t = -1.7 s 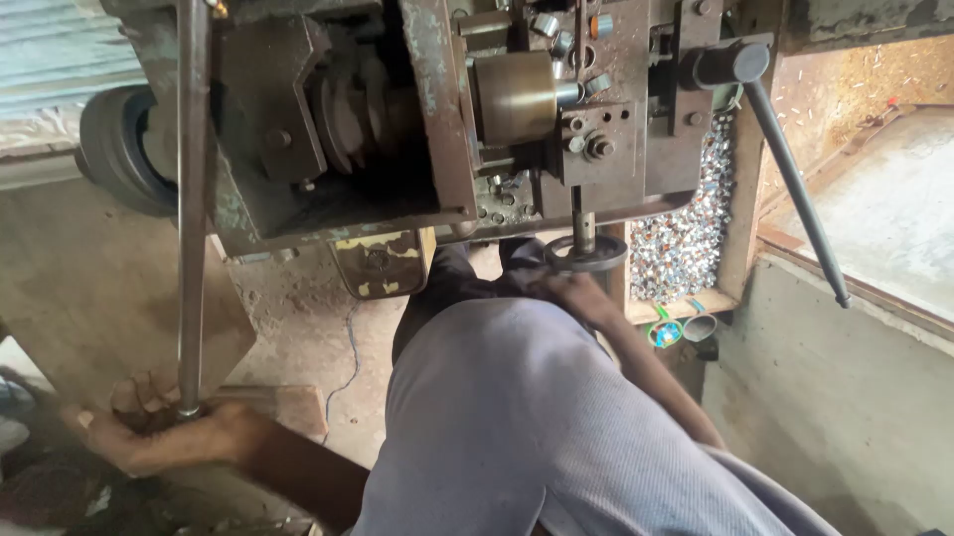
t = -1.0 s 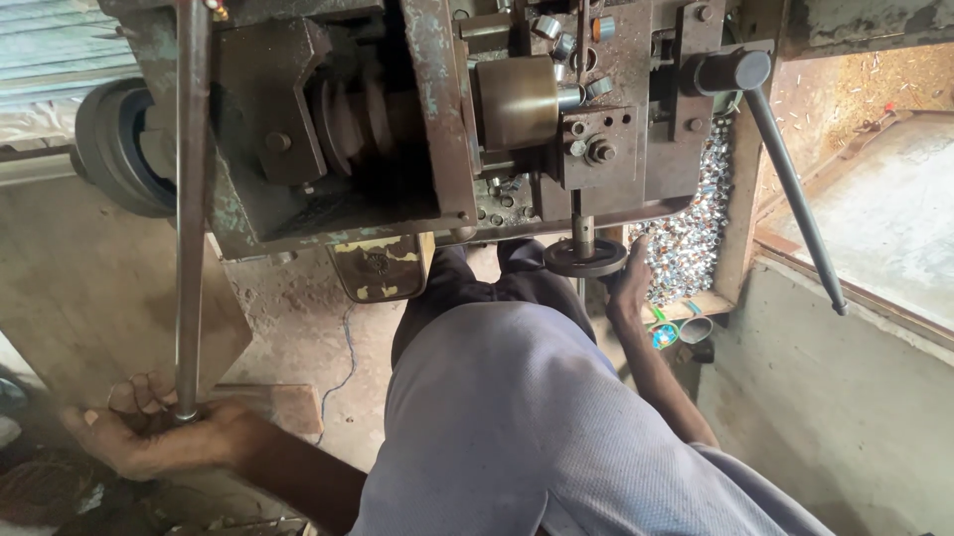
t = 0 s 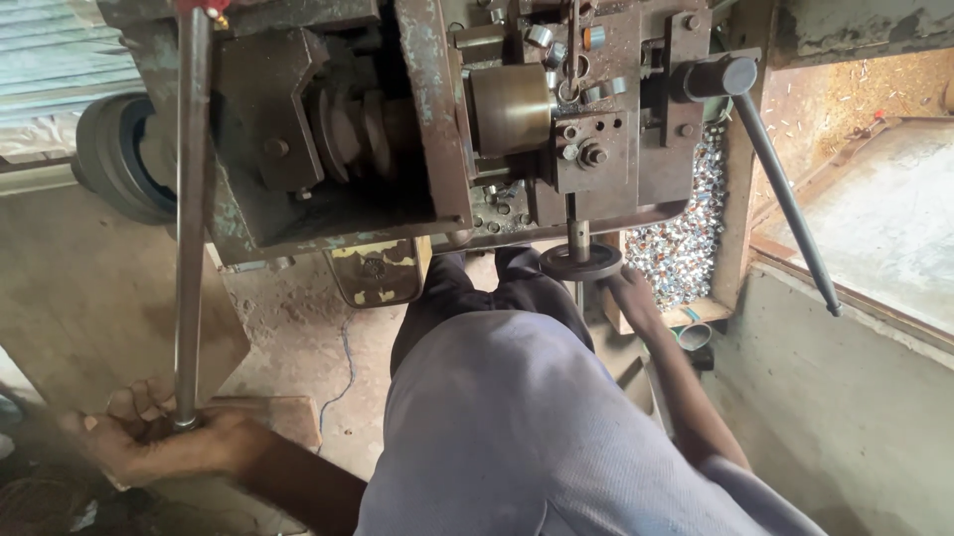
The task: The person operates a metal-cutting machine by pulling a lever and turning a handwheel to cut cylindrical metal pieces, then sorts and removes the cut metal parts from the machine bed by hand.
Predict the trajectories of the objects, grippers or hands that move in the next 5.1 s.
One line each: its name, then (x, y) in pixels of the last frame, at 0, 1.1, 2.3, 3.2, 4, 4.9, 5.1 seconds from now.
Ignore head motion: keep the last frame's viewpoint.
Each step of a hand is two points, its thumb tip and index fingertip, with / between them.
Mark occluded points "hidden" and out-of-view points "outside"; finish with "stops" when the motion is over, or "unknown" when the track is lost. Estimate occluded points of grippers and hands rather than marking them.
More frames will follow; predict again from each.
left hand: (169, 430)/(99, 414) (117, 447)/(101, 410) (192, 425)/(99, 413) (167, 419)/(87, 425) (101, 460)/(65, 416) (152, 432)/(104, 414) (190, 396)/(119, 427)
right hand: (608, 274)/(600, 280) (563, 283)/(560, 279) (567, 267)/(561, 267) (595, 288)/(583, 290) (642, 252)/(598, 255) (597, 302)/(581, 306) (559, 278)/(552, 258)

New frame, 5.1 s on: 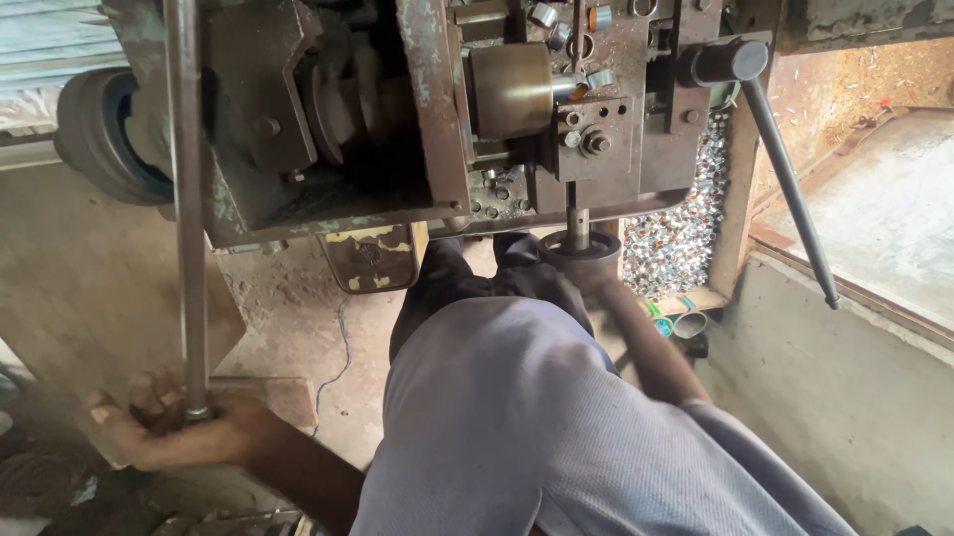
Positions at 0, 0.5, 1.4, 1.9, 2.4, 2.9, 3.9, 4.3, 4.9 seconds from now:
left hand: (179, 381)/(105, 412) (159, 414)/(76, 402) (93, 438)/(63, 394) (86, 420)/(61, 384) (161, 399)/(101, 409) (151, 421)/(71, 402) (172, 416)/(84, 401) (92, 420)/(61, 386) (171, 383)/(97, 416)
right hand: (558, 264)/(551, 243) (595, 275)/(580, 274) (641, 232)/(595, 238) (542, 266)/(543, 251) (554, 266)/(540, 255) (594, 281)/(578, 272) (647, 229)/(598, 239) (568, 257)/(561, 259) (584, 260)/(548, 249)

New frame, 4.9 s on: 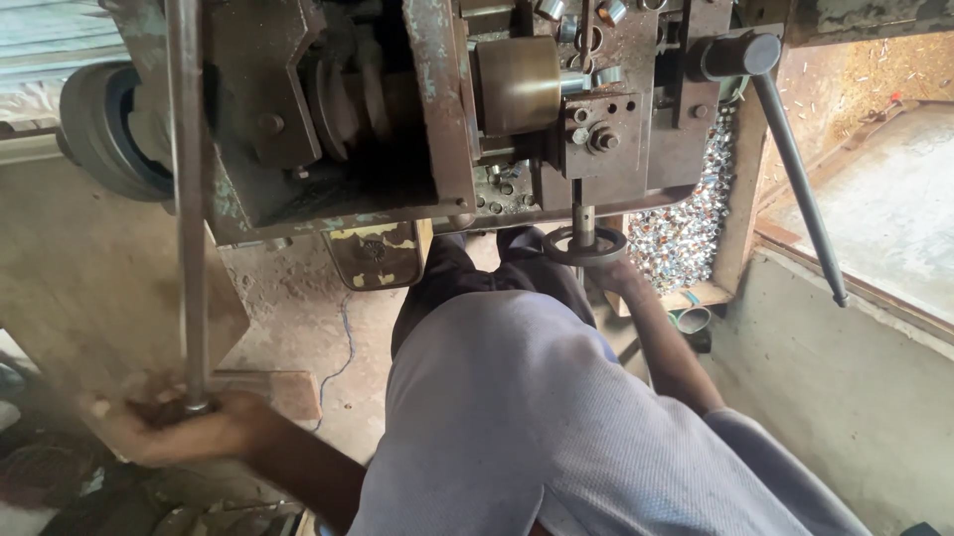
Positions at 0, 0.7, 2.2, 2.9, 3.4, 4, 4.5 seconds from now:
left hand: (171, 378)/(97, 410) (99, 429)/(70, 388) (162, 394)/(118, 401) (106, 421)/(68, 386) (158, 417)/(87, 392) (160, 411)/(92, 395) (141, 383)/(93, 386)
right hand: (585, 258)/(549, 247) (627, 246)/(593, 243) (569, 260)/(551, 247) (549, 271)/(547, 267) (650, 233)/(606, 236) (576, 247)/(575, 235) (546, 273)/(545, 263)

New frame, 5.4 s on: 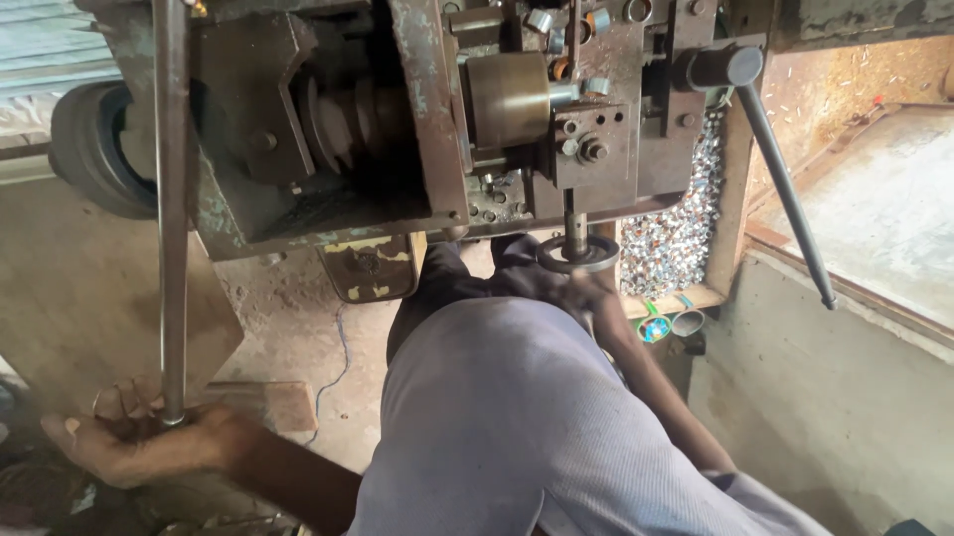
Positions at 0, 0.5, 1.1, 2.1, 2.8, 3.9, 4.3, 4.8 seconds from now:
left hand: (170, 429)/(80, 412) (164, 422)/(82, 407) (177, 390)/(81, 406) (188, 416)/(79, 415) (160, 386)/(83, 408) (113, 434)/(74, 401) (134, 434)/(64, 412) (83, 429)/(55, 391)
right hand: (565, 272)/(555, 271) (645, 233)/(602, 237) (542, 260)/(546, 261) (585, 277)/(572, 266) (646, 232)/(602, 235) (553, 279)/(549, 263) (538, 271)/(543, 264) (571, 270)/(566, 262)

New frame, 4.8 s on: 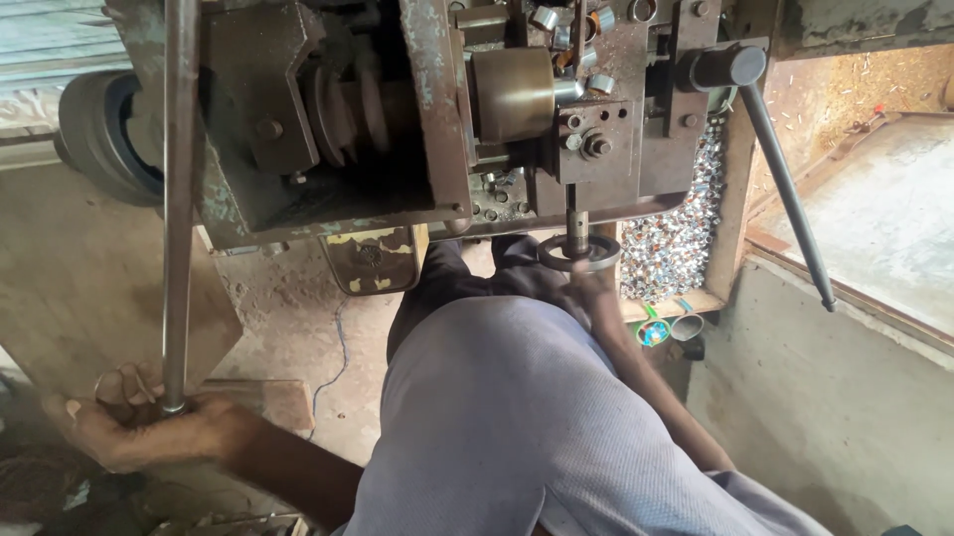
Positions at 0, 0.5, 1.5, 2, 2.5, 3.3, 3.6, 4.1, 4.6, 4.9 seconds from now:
left hand: (81, 420)/(53, 382) (113, 425)/(77, 386) (172, 387)/(100, 407) (160, 395)/(78, 397) (99, 425)/(62, 388) (191, 411)/(98, 400) (143, 388)/(94, 389) (82, 433)/(56, 393) (96, 430)/(80, 374) (94, 431)/(84, 378)
right hand: (570, 269)/(566, 261) (646, 230)/(601, 235) (556, 264)/(549, 248) (590, 271)/(580, 266) (637, 235)/(597, 249) (564, 255)/(564, 255) (611, 272)/(594, 273) (547, 260)/(541, 251) (554, 269)/(545, 269) (646, 234)/(603, 241)

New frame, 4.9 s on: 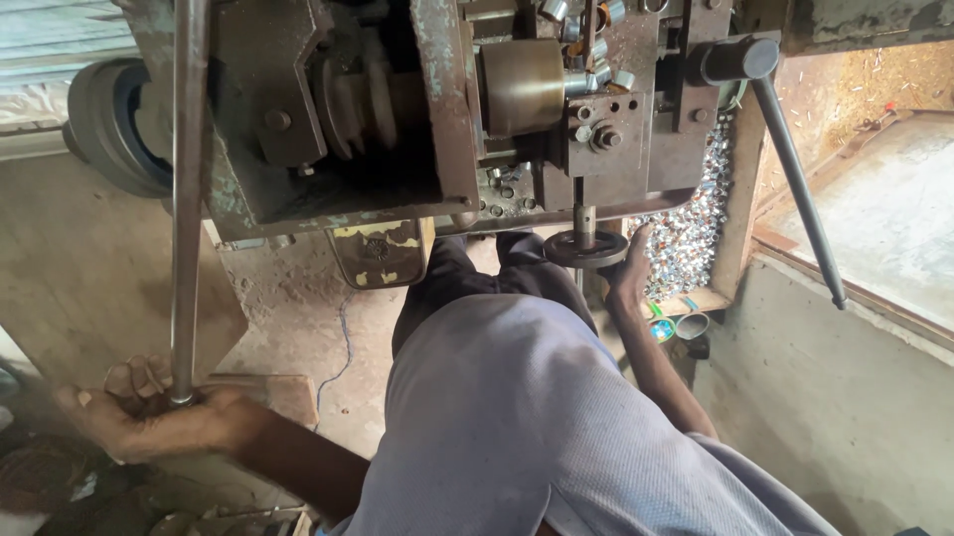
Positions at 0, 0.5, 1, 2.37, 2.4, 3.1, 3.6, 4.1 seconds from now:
left hand: (98, 421)/(88, 369) (188, 409)/(94, 387) (113, 427)/(83, 373) (149, 412)/(64, 393) (125, 417)/(50, 395) (129, 415)/(89, 378) (132, 411)/(104, 378) (81, 408)/(61, 374)
right hand: (651, 231)/(607, 237) (650, 229)/(602, 237) (618, 266)/(604, 268) (652, 232)/(608, 236) (652, 231)/(609, 235) (544, 261)/(546, 265) (557, 267)/(559, 245) (605, 271)/(587, 275)

